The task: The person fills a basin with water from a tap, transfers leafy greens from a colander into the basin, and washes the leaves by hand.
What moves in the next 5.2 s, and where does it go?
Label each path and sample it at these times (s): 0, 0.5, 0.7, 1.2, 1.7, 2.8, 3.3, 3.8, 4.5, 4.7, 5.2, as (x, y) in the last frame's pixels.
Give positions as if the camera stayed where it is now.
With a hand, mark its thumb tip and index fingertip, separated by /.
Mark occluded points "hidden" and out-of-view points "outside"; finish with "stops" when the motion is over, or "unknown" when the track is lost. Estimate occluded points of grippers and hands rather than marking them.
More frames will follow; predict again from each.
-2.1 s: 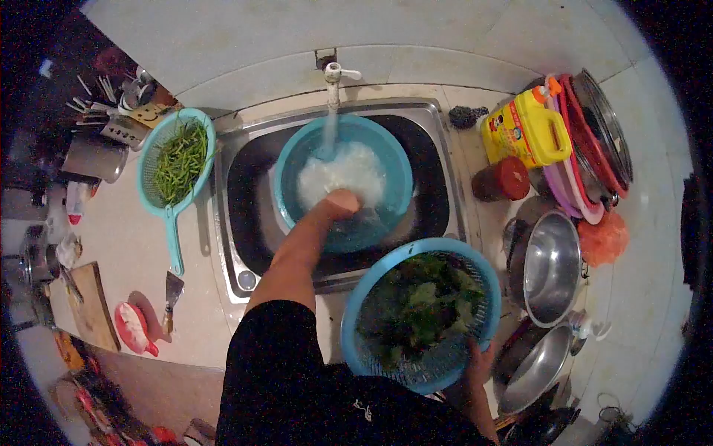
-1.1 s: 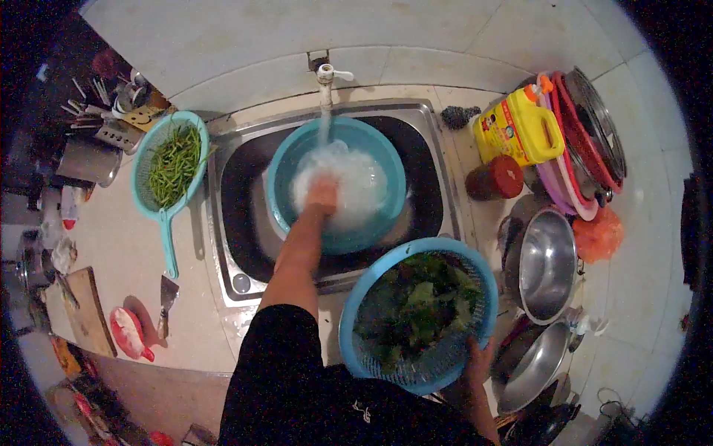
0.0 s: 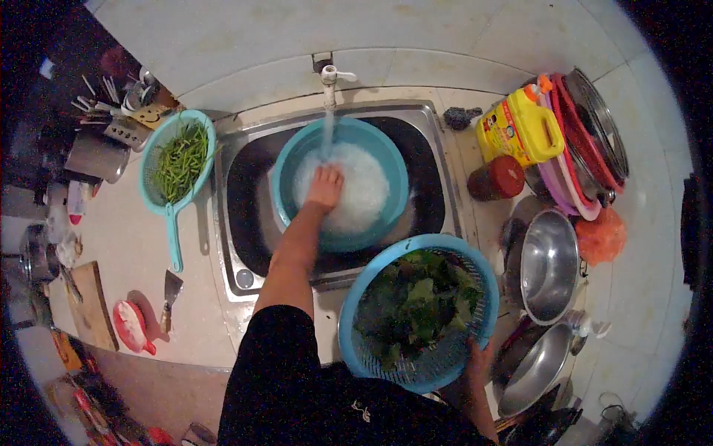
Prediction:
teal plastic basin: (341, 185) (341, 185) (341, 185) (341, 185) (341, 185) (341, 185) (341, 185) (341, 185) (340, 184) (341, 184) (344, 205)
round blue colander: (419, 313) (419, 313) (419, 313) (421, 313) (419, 313) (420, 312) (424, 310) (423, 307) (424, 307) (430, 306) (458, 314)
bunch of leafy greens: (416, 306) (416, 305) (416, 304) (418, 305) (419, 304) (420, 301) (423, 300) (423, 295) (424, 295) (430, 294) (458, 303)
white tap handle: (346, 76) (346, 76) (346, 76) (346, 76) (346, 76) (346, 75) (346, 76) (339, 75) (330, 73) stops
left hand: (339, 195)/(346, 185) (327, 186)/(329, 171) (332, 191)/(333, 183) (335, 199)/(337, 183) (351, 194)/(349, 189) (337, 78)/(329, 63) (348, 81)/(338, 75) (356, 75)/(343, 73) (298, 210)/(287, 202) (300, 216)/(297, 214) (300, 249)/(299, 239)
right hand: (473, 338)/(477, 332) (474, 337)/(478, 331) (474, 338)/(478, 330) (473, 338)/(476, 332) (472, 339)/(476, 332) (473, 340)/(478, 332) (472, 341)/(475, 331) (471, 340)/(473, 333) (457, 351)/(460, 337) (462, 352)/(465, 340) (478, 363)/(483, 347)

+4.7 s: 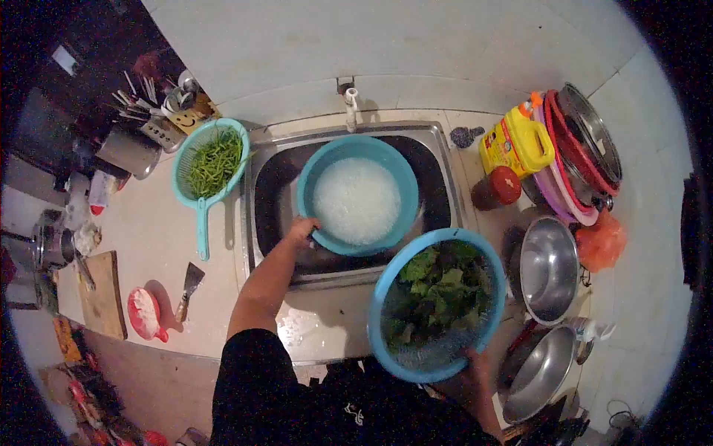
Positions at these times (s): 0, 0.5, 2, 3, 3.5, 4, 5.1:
teal plastic basin: (358, 195) (361, 211) (229, 321) stops
round blue colander: (437, 306) (464, 315) (228, 282) (163, 331) (145, 357) (138, 359) (167, 284)
bunch of leafy greens: (437, 295) (463, 304) (262, 217) (225, 321) (222, 329) (217, 336) (217, 336)
left hand: (320, 222)/(317, 221) (321, 247)/(319, 239) (228, 371)/(228, 362) unknown
right hand: (468, 349)/(470, 339) (483, 360)/(487, 347) (324, 296)/(328, 280) (224, 349)/(199, 329) (219, 387)/(185, 382) (212, 397)/(186, 384) (266, 325)/(273, 293)

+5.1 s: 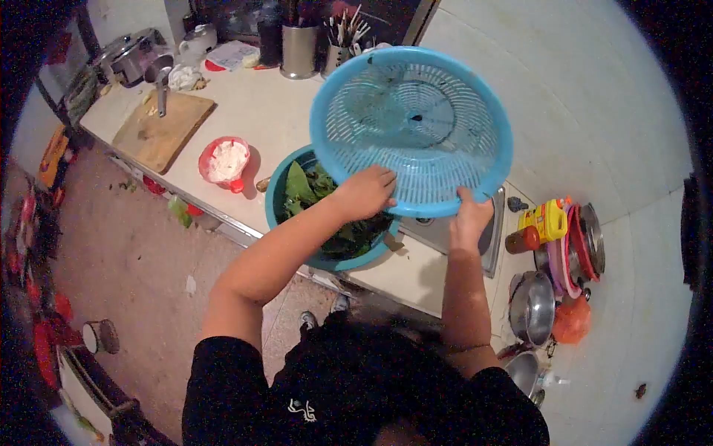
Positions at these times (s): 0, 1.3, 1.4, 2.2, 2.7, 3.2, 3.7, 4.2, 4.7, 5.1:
round blue colander: (411, 132) (429, 192) (429, 192) (446, 183) (446, 186) (437, 204) stops
left hand: (389, 202)/(392, 184) (326, 229)/(332, 214) (320, 241)/(319, 238) (312, 253)/(308, 252) (316, 253)/(312, 252) (318, 254)/(314, 253) (322, 250)/(318, 249) (329, 237)/(326, 235) (339, 219)/(340, 211) (319, 231)/(326, 197)
right hand: (458, 188)/(469, 177) (480, 141)/(484, 138) (481, 143)/(484, 140) (468, 207)/(471, 203) (470, 208)/(474, 210) (462, 163)/(457, 159) (480, 157)/(479, 155) (458, 156)/(464, 146) (382, 226)/(373, 222) (338, 235)/(327, 195)

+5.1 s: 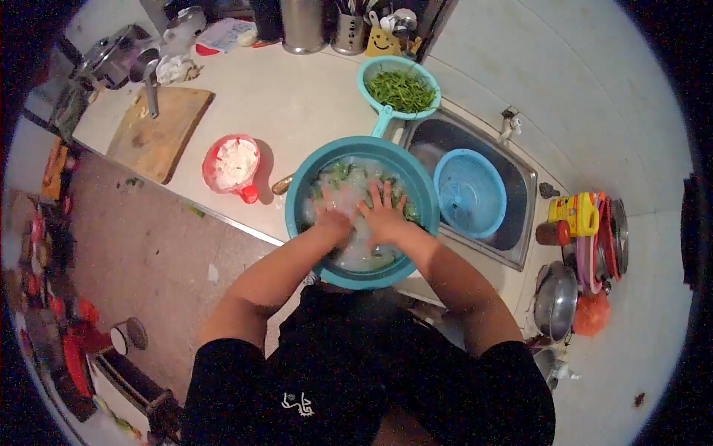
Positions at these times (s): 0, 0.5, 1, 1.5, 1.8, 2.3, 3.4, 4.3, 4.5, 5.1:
bunch of leafy greens: (362, 206) (367, 204) (366, 210) (368, 212) (368, 221) (368, 213) (364, 216) (365, 209) (367, 204) (363, 208)
left hand: (347, 238)/(353, 200) (348, 209)/(347, 194) (361, 233)/(357, 188) (341, 247)/(350, 228) (347, 225)/(349, 212) (362, 220)/(361, 178) (347, 213)/(355, 198) (353, 250)/(360, 215) (341, 243)/(347, 229) (345, 204)/(353, 192)
right hand: (369, 245)/(355, 200) (379, 203)/(374, 191) (373, 223)/(378, 189) (377, 241)/(370, 224) (380, 217)/(371, 195) (380, 222)/(384, 177) (376, 215)/(375, 198) (371, 249)/(363, 193) (376, 239)/(364, 206) (377, 209)/(370, 191)

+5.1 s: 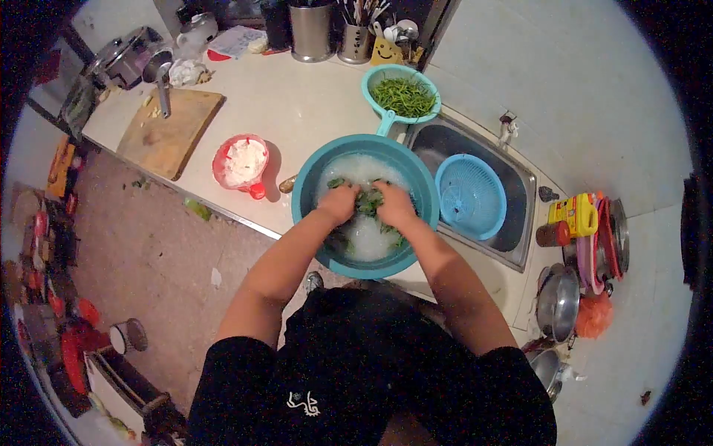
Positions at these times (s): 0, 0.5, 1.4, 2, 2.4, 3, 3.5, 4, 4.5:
bunch of leafy greens: (367, 205) (368, 201) (367, 205) (365, 205) (370, 207) (365, 213) (365, 214) (368, 220) (370, 222)
left hand: (349, 201)/(357, 190) (361, 222)/(365, 172) (350, 240)/(351, 231) (370, 217)/(373, 209) (354, 198)/(359, 192) (349, 192)/(351, 167) (354, 201)/(365, 175) (348, 189)/(348, 189) (350, 205)/(355, 196)
right hand: (380, 206)/(373, 188) (375, 219)/(383, 169) (371, 233)/(366, 205) (379, 191)/(377, 178) (399, 187)/(394, 177) (364, 184)/(368, 165) (378, 190)/(381, 178) (381, 177)/(388, 186) (372, 206)/(371, 195)

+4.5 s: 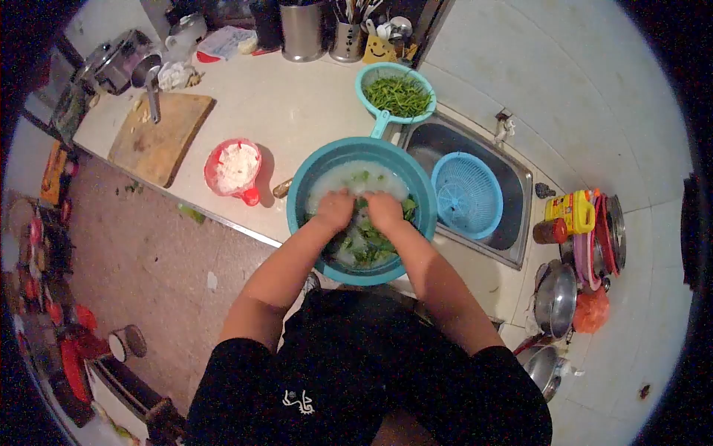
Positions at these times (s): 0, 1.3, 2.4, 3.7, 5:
left hand: (345, 208)/(350, 199) (344, 177)/(342, 172) (348, 173)/(356, 167) (342, 167)/(340, 162) (339, 176)/(345, 174)
right hand: (367, 209)/(366, 198) (368, 180)/(379, 164) (371, 178)/(376, 167) (396, 178)/(383, 162) (371, 168)/(380, 164)

